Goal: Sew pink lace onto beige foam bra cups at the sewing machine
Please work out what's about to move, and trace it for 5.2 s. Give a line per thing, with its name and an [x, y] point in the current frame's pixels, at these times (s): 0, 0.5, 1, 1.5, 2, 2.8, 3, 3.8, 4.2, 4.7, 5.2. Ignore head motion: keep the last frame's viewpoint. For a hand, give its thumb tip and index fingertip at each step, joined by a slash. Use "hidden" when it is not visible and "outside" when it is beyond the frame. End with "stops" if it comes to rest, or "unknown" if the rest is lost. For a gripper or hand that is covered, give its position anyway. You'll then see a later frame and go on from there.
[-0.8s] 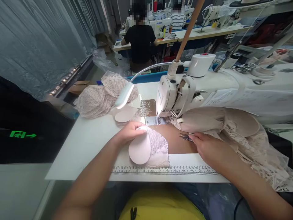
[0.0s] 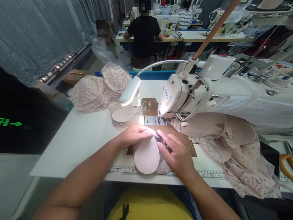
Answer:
beige foam bra cup with pink lace: [149, 155] [150, 156] [151, 159] [153, 160] [150, 157] stops
black thread snips: [163, 141] [162, 140] [161, 138] [169, 141] stops
left hand: [153, 134]/[158, 136] [155, 135]/[157, 142] [158, 140]/[153, 148] [158, 141]/[157, 140] [156, 135]/[158, 138] [156, 135]/[158, 138] [156, 135]/[159, 135] [156, 135]/[159, 138] [156, 136]/[159, 138] [156, 135]/[159, 136] [156, 135]/[159, 135]

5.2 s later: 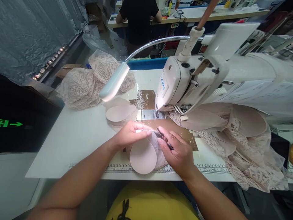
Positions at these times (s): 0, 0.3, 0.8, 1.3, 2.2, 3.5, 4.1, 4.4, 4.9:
beige foam bra cup with pink lace: [146, 155] [147, 155] [147, 155] [148, 157] [148, 159] [142, 158] [142, 162] [143, 161] [147, 149]
black thread snips: [165, 139] [165, 140] [165, 139] [168, 141] [188, 153] [161, 135] [156, 137] [166, 131] [183, 136]
left hand: [152, 132]/[157, 131] [152, 133]/[157, 132] [152, 132]/[157, 131] [152, 134]/[155, 135] [152, 137]/[151, 139] [142, 138]/[138, 139] [143, 143]/[140, 145] [143, 142]/[141, 143] [149, 131]/[151, 133]
right hand: [161, 138]/[158, 126] [161, 138]/[159, 126] [161, 138]/[159, 127] [162, 140]/[161, 128] [171, 146]/[171, 151] [154, 137]/[153, 134] [150, 139]/[146, 137] [161, 133]/[158, 130] [169, 135]/[162, 133]

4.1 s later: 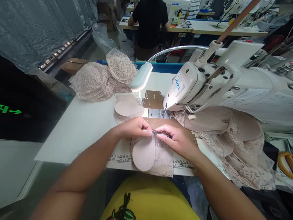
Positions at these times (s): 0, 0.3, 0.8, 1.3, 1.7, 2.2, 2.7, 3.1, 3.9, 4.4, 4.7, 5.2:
beige foam bra cup with pink lace: [151, 153] [151, 153] [154, 143] [155, 139] [151, 127] [152, 120] [151, 118] [152, 119] [151, 115] [151, 114] stops
black thread snips: [162, 133] [171, 129] [186, 136] [202, 143] stops
left hand: [153, 136]/[149, 138] [152, 136]/[150, 137] [157, 127]/[158, 129] unknown
right hand: [159, 134]/[154, 132] [169, 130]/[165, 128] [176, 132]/[168, 130] [169, 127]/[164, 126] [170, 124]/[163, 121] [171, 129]/[163, 128] [171, 128]/[162, 127] [169, 128]/[161, 126] [170, 125]/[163, 123] [170, 125]/[163, 121] [170, 124]/[163, 119] [170, 128]/[162, 126]

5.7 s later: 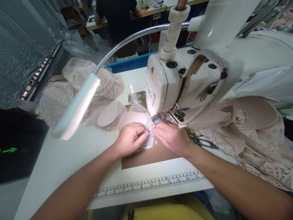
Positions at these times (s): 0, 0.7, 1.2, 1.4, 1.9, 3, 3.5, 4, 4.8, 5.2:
beige foam bra cup with pink lace: [137, 123] [138, 121] [137, 120] [137, 120] [137, 120] [137, 119] [137, 119] [137, 119] [136, 117] [134, 115]
left hand: [149, 133]/[145, 140] [150, 140]/[154, 129] [150, 139]/[153, 127] [150, 140]/[154, 128] [150, 140]/[154, 129] [149, 133]/[146, 136] [148, 132]/[147, 135] [150, 140]/[154, 134] [150, 136]/[154, 127] [148, 135]/[155, 125]
right hand: [156, 130]/[156, 134] [161, 134]/[155, 133] [162, 131]/[155, 126] [163, 131]/[155, 127] [163, 135]/[156, 134] [166, 135]/[158, 136] [162, 138]/[155, 136] [164, 140]/[156, 138] [166, 137]/[157, 135] [163, 133]/[155, 130]

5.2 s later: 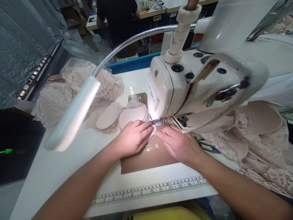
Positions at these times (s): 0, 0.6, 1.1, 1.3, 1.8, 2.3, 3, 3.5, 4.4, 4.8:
beige foam bra cup with pink lace: [135, 117] [132, 112] [138, 134] [139, 133] [139, 131] [137, 129] [134, 127] [133, 128] [131, 125] [129, 122]
beige foam bra cup with pink lace: [108, 116] [108, 116] [89, 144] stops
left hand: [149, 138]/[155, 128] [146, 132]/[150, 122] [150, 146]/[148, 139] [153, 145]/[155, 131] [152, 146]/[155, 129] [148, 151]/[154, 138] [147, 131]/[142, 138] [150, 137]/[146, 142] [152, 140]/[153, 129] [143, 134]/[150, 124]
right hand: [164, 136]/[156, 133] [164, 134]/[154, 128] [165, 135]/[156, 132] [165, 135]/[156, 132] [166, 136]/[158, 136] [167, 136]/[157, 133] [159, 133]/[156, 134] [159, 138]/[162, 145] [162, 140]/[161, 144] [160, 140]/[156, 137]

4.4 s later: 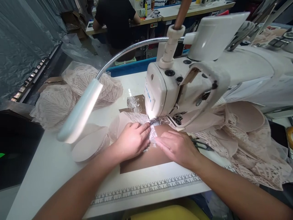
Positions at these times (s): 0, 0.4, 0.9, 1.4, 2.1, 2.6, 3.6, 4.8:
beige foam bra cup with pink lace: [130, 125] [128, 122] [127, 118] [122, 116] [124, 119] [121, 120] stops
black smartphone: [278, 136] [278, 136] [278, 136] [278, 136] [278, 136] [281, 139] [287, 147] [166, 211]
left hand: [150, 139]/[151, 129] [141, 134]/[148, 125] [140, 130]/[146, 125] [140, 128]/[140, 119] [126, 135]/[129, 129] [222, 191]/[241, 186] [236, 173]/[241, 164] [143, 196]/[158, 187]
right hand: [160, 139]/[158, 144] [158, 140]/[153, 137] [156, 138]/[152, 132] [159, 139]/[154, 131] outside [266, 153]/[292, 139] outside outside/[178, 191]

